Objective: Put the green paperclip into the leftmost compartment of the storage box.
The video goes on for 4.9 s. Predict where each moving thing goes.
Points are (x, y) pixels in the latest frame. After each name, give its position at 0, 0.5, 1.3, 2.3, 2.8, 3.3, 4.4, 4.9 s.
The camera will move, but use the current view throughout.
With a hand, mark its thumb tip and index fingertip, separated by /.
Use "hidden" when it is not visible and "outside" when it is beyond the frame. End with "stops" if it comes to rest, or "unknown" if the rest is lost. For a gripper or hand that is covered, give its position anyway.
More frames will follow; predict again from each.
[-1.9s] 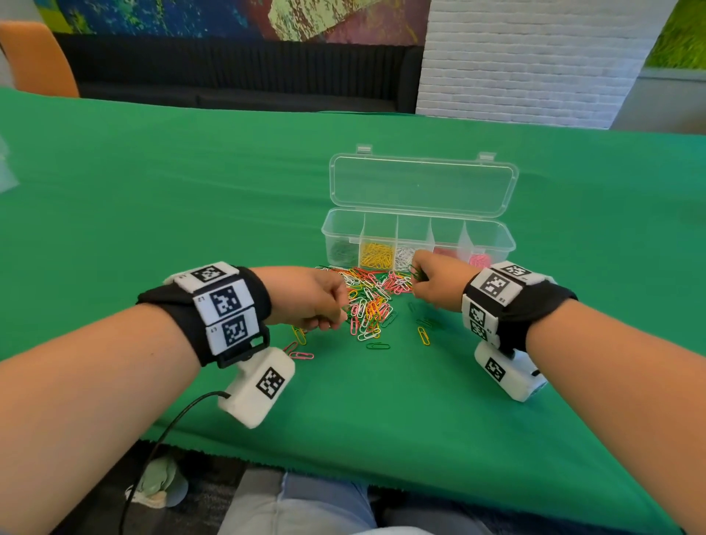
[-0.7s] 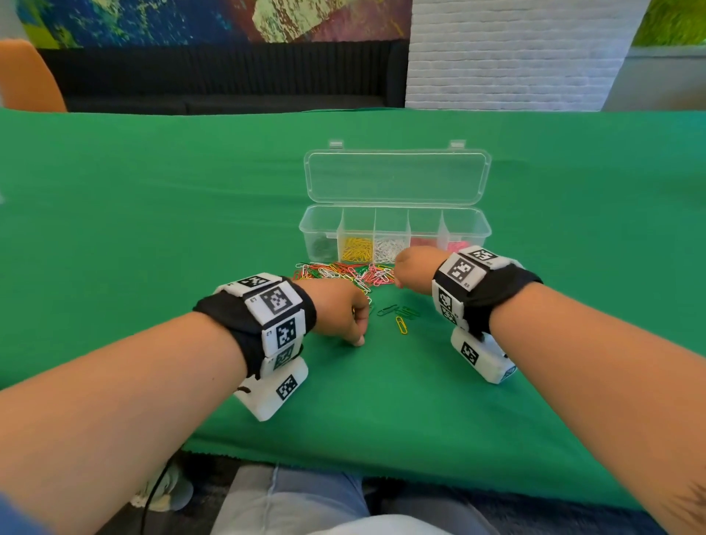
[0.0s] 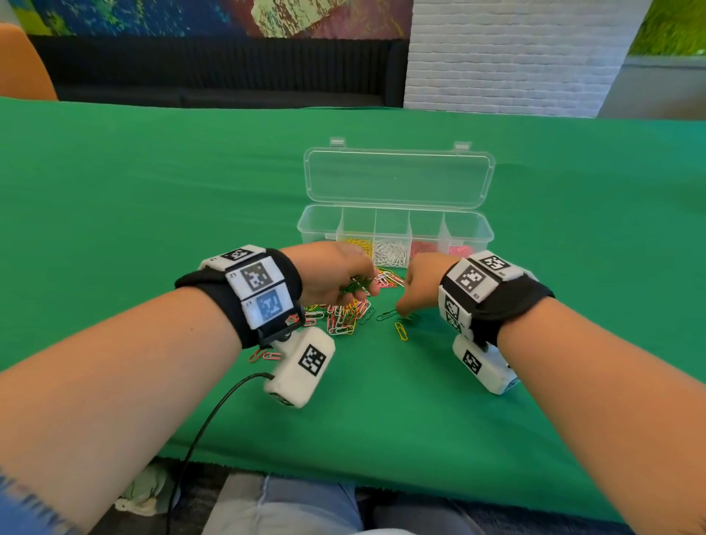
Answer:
left hand: (371, 275)/(372, 275) (385, 283)/(385, 294) (362, 276)/(359, 285) (280, 304)/(273, 307) (270, 305)/(278, 309) (289, 321)/(268, 310) (283, 287)/(275, 296) (282, 272)/(280, 281)
right hand: (400, 307)/(418, 297) (399, 314)/(417, 304) (394, 287)/(407, 296) (368, 306)/(376, 300) (376, 305)/(379, 304) (375, 277)/(385, 285) (394, 275)/(413, 290) (407, 339)/(434, 328)

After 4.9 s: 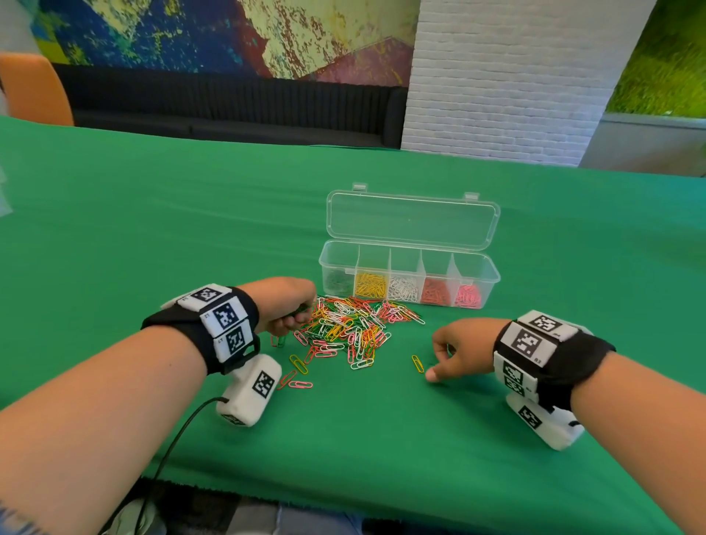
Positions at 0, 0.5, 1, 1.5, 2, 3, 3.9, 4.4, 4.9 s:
bunch of green paperclips: hidden (315, 327) (314, 329) hidden hidden (294, 324) (324, 251) (341, 265) hidden
left hand: (305, 304)/(305, 314) (323, 320)/(350, 326) (339, 307)/(333, 312) (284, 330)/(279, 324) (292, 345)/(285, 336) (300, 324)/(308, 316) (342, 217)/(340, 242) (339, 198)/(339, 235) (312, 333)/(313, 331)
right hand: (423, 373)/(449, 363) (433, 369)/(440, 369) (422, 323)/(434, 335) (402, 314)/(386, 325) (370, 346)/(370, 334) (376, 312)/(389, 322) (342, 240)/(353, 251) (339, 232)/(339, 237) (391, 311)/(393, 314)

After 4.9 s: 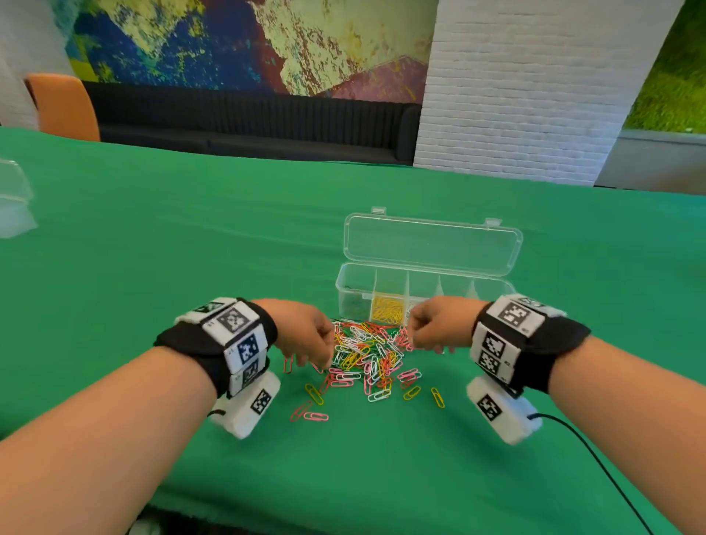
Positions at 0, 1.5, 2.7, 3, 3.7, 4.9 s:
left hand: (329, 362)/(330, 360) (317, 324)/(317, 332) (331, 317)/(328, 321) (338, 325)/(346, 327) (344, 359)/(346, 356) (352, 348)/(348, 346)
right hand: (410, 340)/(413, 345) (426, 381)/(420, 377) (366, 351)/(359, 347) (378, 346)/(381, 351) (410, 341)/(421, 349) (392, 346)/(396, 358)

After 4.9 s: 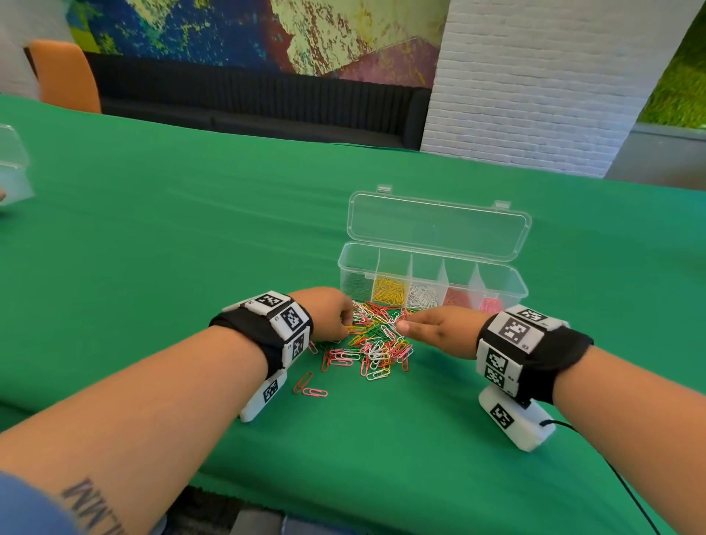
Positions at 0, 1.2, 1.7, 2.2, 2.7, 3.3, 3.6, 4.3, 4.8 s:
left hand: (351, 327)/(347, 324) (372, 292)/(353, 312) (368, 313)/(358, 320) (372, 329)/(360, 328) (351, 329)/(344, 329) (355, 342)/(345, 333) (351, 337)/(351, 336) (353, 339)/(351, 337) (361, 317)/(355, 318)
right hand: (392, 325)/(395, 339) (386, 356)/(388, 349) (404, 353)/(408, 353) (401, 336)/(391, 337) (421, 354)/(422, 357) (420, 368)/(428, 362) (424, 365)/(419, 363) (428, 369)/(432, 369) (430, 334)/(438, 341)

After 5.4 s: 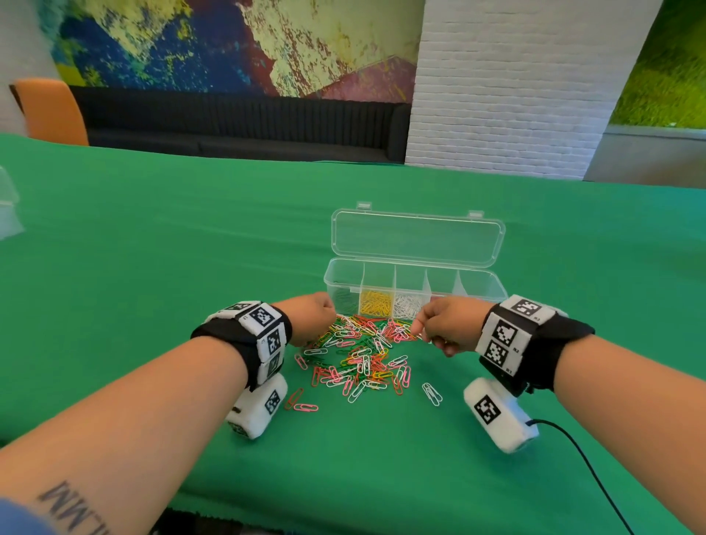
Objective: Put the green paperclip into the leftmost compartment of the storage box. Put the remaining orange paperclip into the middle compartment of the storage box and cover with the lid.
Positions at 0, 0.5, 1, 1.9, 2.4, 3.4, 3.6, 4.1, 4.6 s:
bunch of yellow paperclips: (343, 296) (351, 276) hidden hidden hidden hidden hidden hidden hidden
bunch of white paperclips: (432, 394) (432, 394) (432, 394) (432, 394) (432, 394) (432, 394) (437, 399) (430, 366) (424, 352)
left hand: (327, 313)/(330, 323) (363, 241)/(363, 269) (397, 236)/(384, 252) (406, 360)/(394, 353) (388, 336)/(384, 340) (358, 343)/(343, 346) (377, 357)/(355, 350) (375, 355)/(363, 353) (340, 322)/(352, 319)
right hand: (428, 336)/(415, 339) (408, 237)/(400, 266) (395, 237)/(388, 255) (419, 342)/(423, 337) (425, 333)/(432, 329) (426, 330)/(429, 343) (412, 395)/(443, 385) (418, 392)/(427, 388) (417, 352)/(407, 365)

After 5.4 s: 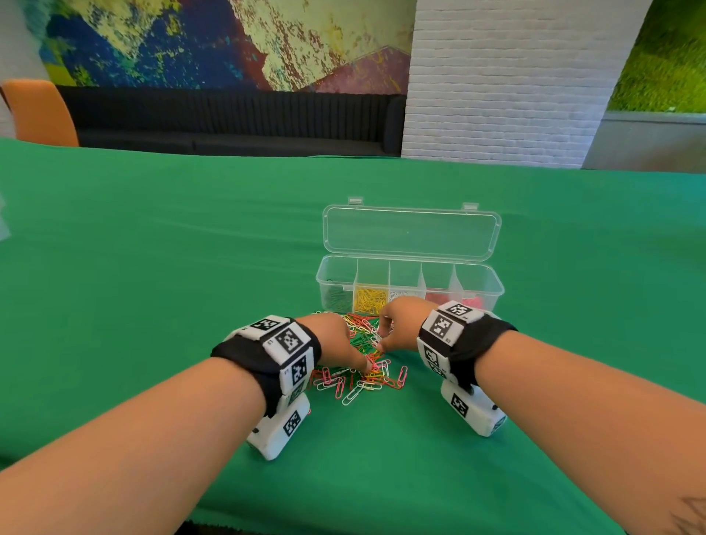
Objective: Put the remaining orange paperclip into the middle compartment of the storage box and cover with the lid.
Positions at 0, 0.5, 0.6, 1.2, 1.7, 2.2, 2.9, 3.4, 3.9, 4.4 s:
bunch of white paperclips: hidden hidden hidden hidden hidden (401, 301) (411, 324) (428, 327) (430, 328) hidden
left hand: (375, 364)/(341, 361) (348, 354)/(347, 358) (350, 357)/(345, 358) (341, 363)/(341, 358) (337, 353)/(332, 361) (329, 329)/(333, 327) (312, 342)/(335, 339) (332, 330)/(333, 349) (347, 355)/(358, 352) (352, 363)/(349, 352)
right hand: (376, 342)/(381, 335) (380, 343)/(381, 339) (381, 342)/(383, 341) (385, 333)/(389, 338) (386, 336)/(393, 338) (390, 315)/(392, 323) (403, 329)/(398, 330) (393, 308)/(418, 328) (405, 318)/(414, 326) (385, 335)/(409, 331)

